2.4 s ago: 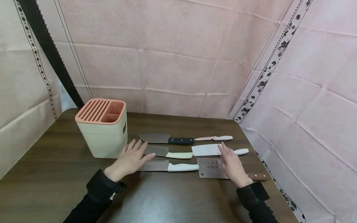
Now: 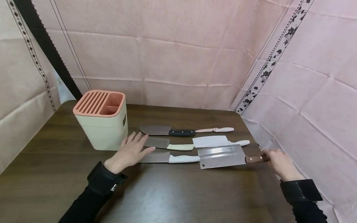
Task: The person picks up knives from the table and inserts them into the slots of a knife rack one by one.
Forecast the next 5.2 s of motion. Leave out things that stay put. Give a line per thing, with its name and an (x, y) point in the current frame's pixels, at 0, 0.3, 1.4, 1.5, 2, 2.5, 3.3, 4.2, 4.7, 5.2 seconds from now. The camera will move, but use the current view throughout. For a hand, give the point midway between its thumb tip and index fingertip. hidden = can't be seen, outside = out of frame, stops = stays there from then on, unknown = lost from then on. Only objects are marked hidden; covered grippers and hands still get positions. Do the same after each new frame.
cleaver with wooden handle: (233, 157) (234, 151) (221, 141) (219, 141) (210, 139) (206, 132) (197, 123) (185, 122) (181, 123) (177, 125)
right hand: (265, 159) (267, 147) (244, 127) (240, 125) (228, 106) (219, 97) (206, 89) (192, 88) (187, 89) (183, 90)

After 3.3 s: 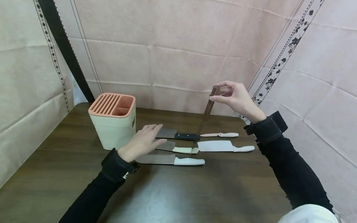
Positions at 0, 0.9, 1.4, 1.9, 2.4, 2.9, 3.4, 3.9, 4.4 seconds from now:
cleaver with wooden handle: (202, 124) (192, 123) (188, 124) (184, 125) (181, 125) (180, 123) (173, 113) (166, 98) (154, 79)
right hand: (211, 93) (199, 93) (194, 93) (190, 94) (187, 95) (186, 92) (188, 105) (187, 115) (187, 119)

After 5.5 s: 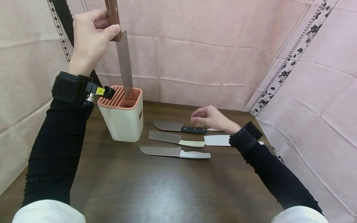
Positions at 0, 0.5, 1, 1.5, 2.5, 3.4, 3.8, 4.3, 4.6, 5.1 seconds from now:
cleaver with wooden handle: (123, 52) (113, 55) (115, 56) (117, 65) (121, 86) (120, 94) stops
left hand: (116, 21) (106, 25) (106, 27) (111, 40) (116, 69) (120, 87) stops
right hand: (191, 120) (190, 121) (190, 120) (192, 122) (203, 126) (209, 127) (215, 127) (229, 127) (238, 132) (253, 140)

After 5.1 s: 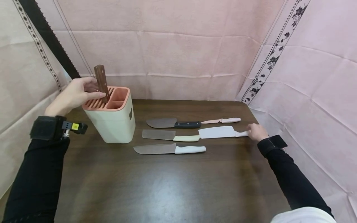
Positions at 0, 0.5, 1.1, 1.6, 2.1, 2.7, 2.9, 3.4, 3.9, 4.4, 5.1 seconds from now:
all-white broad knife: (226, 132) (226, 133) (227, 129) (224, 122) (211, 116) (204, 112) (198, 110) (190, 109) (184, 107) (175, 106) (167, 106)
left hand: (104, 90) (103, 90) (103, 89) (102, 90) (101, 89) (98, 90) (106, 93) (123, 98) (133, 99) (141, 99) (150, 101)
right hand: (247, 130) (249, 134) (255, 126) (251, 113) (234, 101) (216, 92) (211, 87) (201, 85) (192, 84) (183, 83) (174, 83)

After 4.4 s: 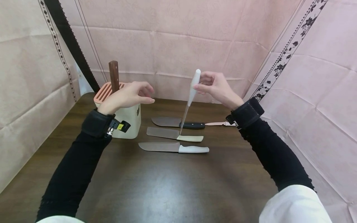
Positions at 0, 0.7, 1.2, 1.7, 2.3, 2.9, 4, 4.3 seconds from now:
all-white broad knife: (189, 105) (181, 104) (176, 104) (173, 104) (158, 91) (138, 68) (96, 43) (94, 44)
left hand: (151, 97) (160, 100) (172, 99) (176, 96) (160, 77) (137, 48) (89, 17) (87, 20)
right hand: (193, 84) (184, 83) (178, 83) (176, 82) (180, 92) (181, 100) (178, 105) (179, 107)

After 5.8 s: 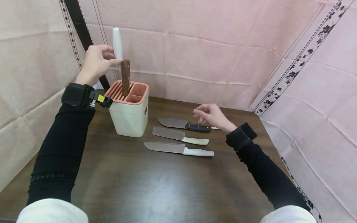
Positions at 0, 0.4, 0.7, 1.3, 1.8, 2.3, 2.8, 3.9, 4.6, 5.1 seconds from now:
all-white broad knife: (119, 67) (119, 71) (122, 59) (123, 57) (125, 58) stops
small pink paring knife: (216, 128) (216, 128) (216, 128) (216, 128) (216, 128) (216, 128) (234, 130) (240, 126) (236, 115) (232, 117)
left hand: (118, 55) (119, 59) (121, 66) (122, 72) (123, 76) (124, 76) (123, 77) (117, 73) (127, 70) (151, 82)
right hand: (194, 113) (194, 114) (196, 114) (198, 114) (215, 113) (235, 126) (238, 133) (243, 124) (237, 107) (230, 102)

